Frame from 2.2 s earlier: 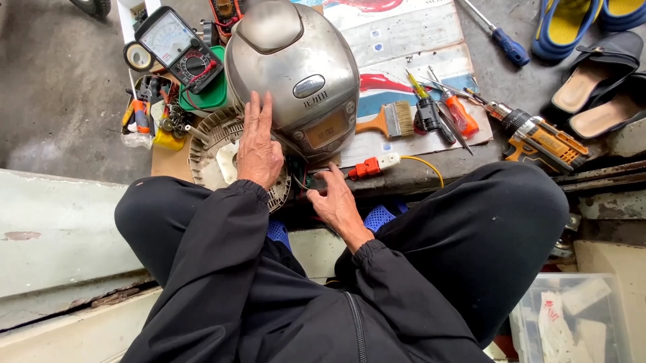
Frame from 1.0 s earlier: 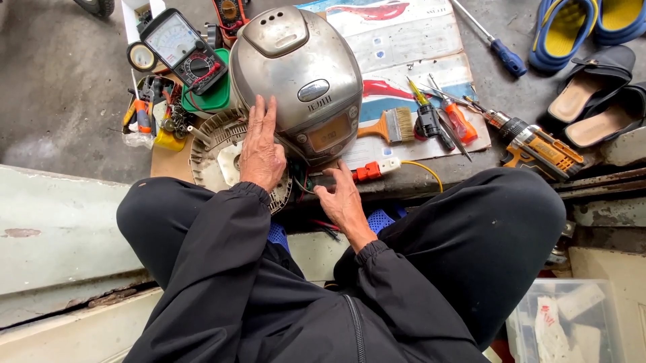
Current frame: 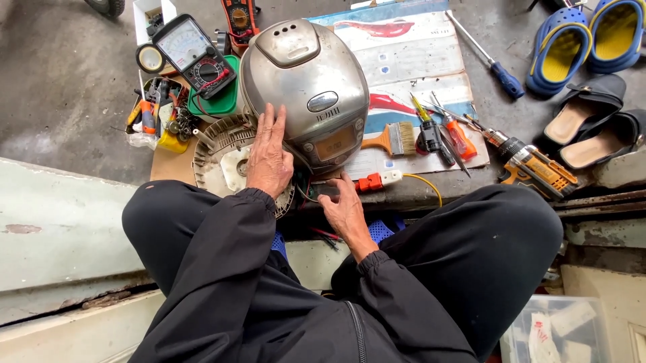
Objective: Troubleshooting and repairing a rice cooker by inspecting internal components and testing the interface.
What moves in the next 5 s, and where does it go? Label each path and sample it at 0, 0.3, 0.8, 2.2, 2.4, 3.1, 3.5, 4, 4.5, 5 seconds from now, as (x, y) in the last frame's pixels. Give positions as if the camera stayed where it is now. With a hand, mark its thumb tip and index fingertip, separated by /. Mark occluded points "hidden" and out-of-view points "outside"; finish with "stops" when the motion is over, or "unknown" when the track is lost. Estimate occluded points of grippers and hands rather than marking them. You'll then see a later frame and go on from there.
silver rice cooker: (305, 95) (305, 95) (305, 95) (305, 95) (305, 95) (305, 95) (305, 95) (306, 88) (313, 85) (315, 83)
left hand: (279, 156)/(282, 106) (284, 159)/(282, 110) (287, 185)/(288, 164) (346, 219)/(355, 222) (329, 220)/(334, 217) (280, 222)/(279, 227) (285, 181)/(283, 172) (315, 140)/(263, 127) (313, 133)/(261, 109) (307, 127)/(259, 103)
right hand: (321, 196)/(330, 180) (323, 194)/(330, 180) (342, 168)/(338, 163) (415, 104)/(421, 85) (400, 135)/(407, 114) (334, 112)/(336, 90) (306, 20)/(318, 19) (301, 8)/(315, 27) (322, 6)/(333, 27) (329, 5)/(341, 27)

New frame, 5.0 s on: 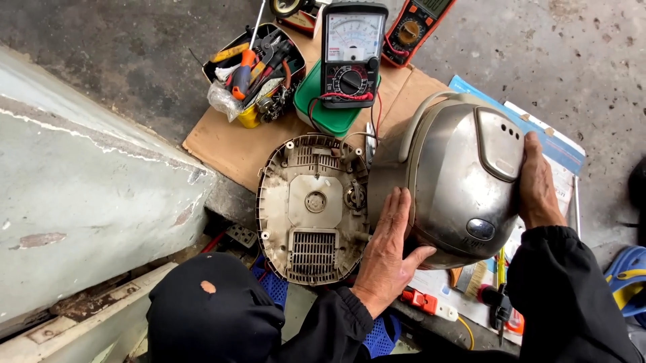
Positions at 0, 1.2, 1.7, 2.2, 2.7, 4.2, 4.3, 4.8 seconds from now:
orange plug in white socket: (432, 305) (432, 305) (432, 305) (432, 305) (432, 305) (451, 339) (437, 345) (445, 309)
left hand: (434, 252)/(404, 189) (407, 352)/(412, 326) (380, 315)/(387, 300) (367, 316)/(372, 297) (365, 321)/(371, 303) (400, 329)/(403, 331) (400, 326)/(408, 333) (398, 338)/(399, 325)
right hand: (535, 135)/(509, 144) outside/(616, 356) outside outside outside (461, 355)/(475, 342) (447, 360)/(463, 347) (462, 301)/(471, 291)

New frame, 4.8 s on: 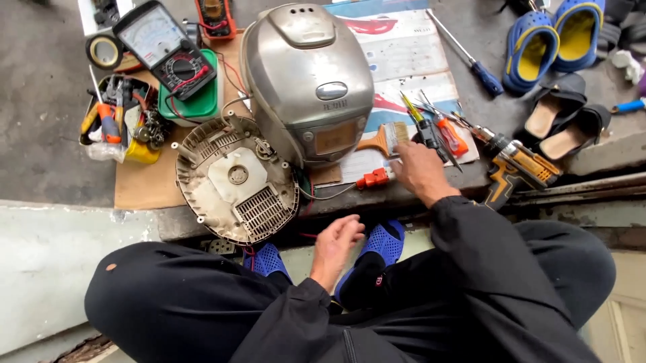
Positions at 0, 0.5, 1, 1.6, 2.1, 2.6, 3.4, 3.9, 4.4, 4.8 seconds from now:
orange plug in white socket: (382, 176) (395, 176) stops
left hand: (353, 221)/(358, 215) (274, 131)/(278, 80) (274, 137)/(286, 88) (267, 131)/(281, 85) (267, 131)/(276, 83) (269, 136)/(282, 90) (304, 141)/(283, 91) (308, 139)/(282, 89) (305, 142)/(282, 90) (281, 147)/(283, 90)
right hand: (391, 161)/(395, 150) (352, 161)/(358, 132) (349, 166)/(365, 134) (348, 158)/(367, 122) (344, 161)/(364, 126) (344, 163)/(361, 130) (343, 165)/(362, 130) (343, 164)/(361, 131) (344, 161)/(365, 128) (346, 157)/(365, 122)

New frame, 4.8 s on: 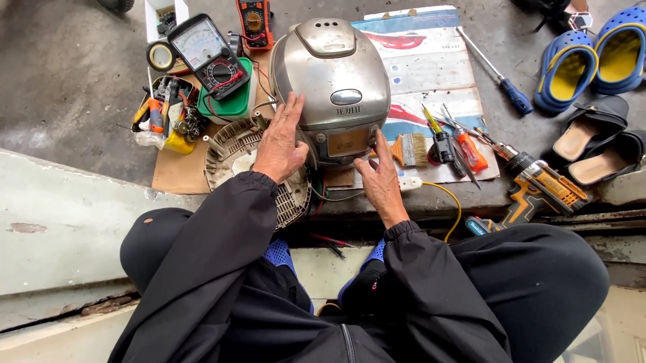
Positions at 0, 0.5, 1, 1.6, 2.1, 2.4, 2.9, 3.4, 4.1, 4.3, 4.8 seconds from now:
right hand: (357, 160)/(379, 129) (363, 161)/(383, 135) (363, 167)/(375, 143) (359, 169)/(374, 142) (358, 171)/(366, 148) (358, 163)/(357, 159) (356, 164)/(356, 162) (361, 171)/(357, 157) (356, 176)/(353, 166) (351, 175)/(350, 164) (348, 180)/(348, 165)

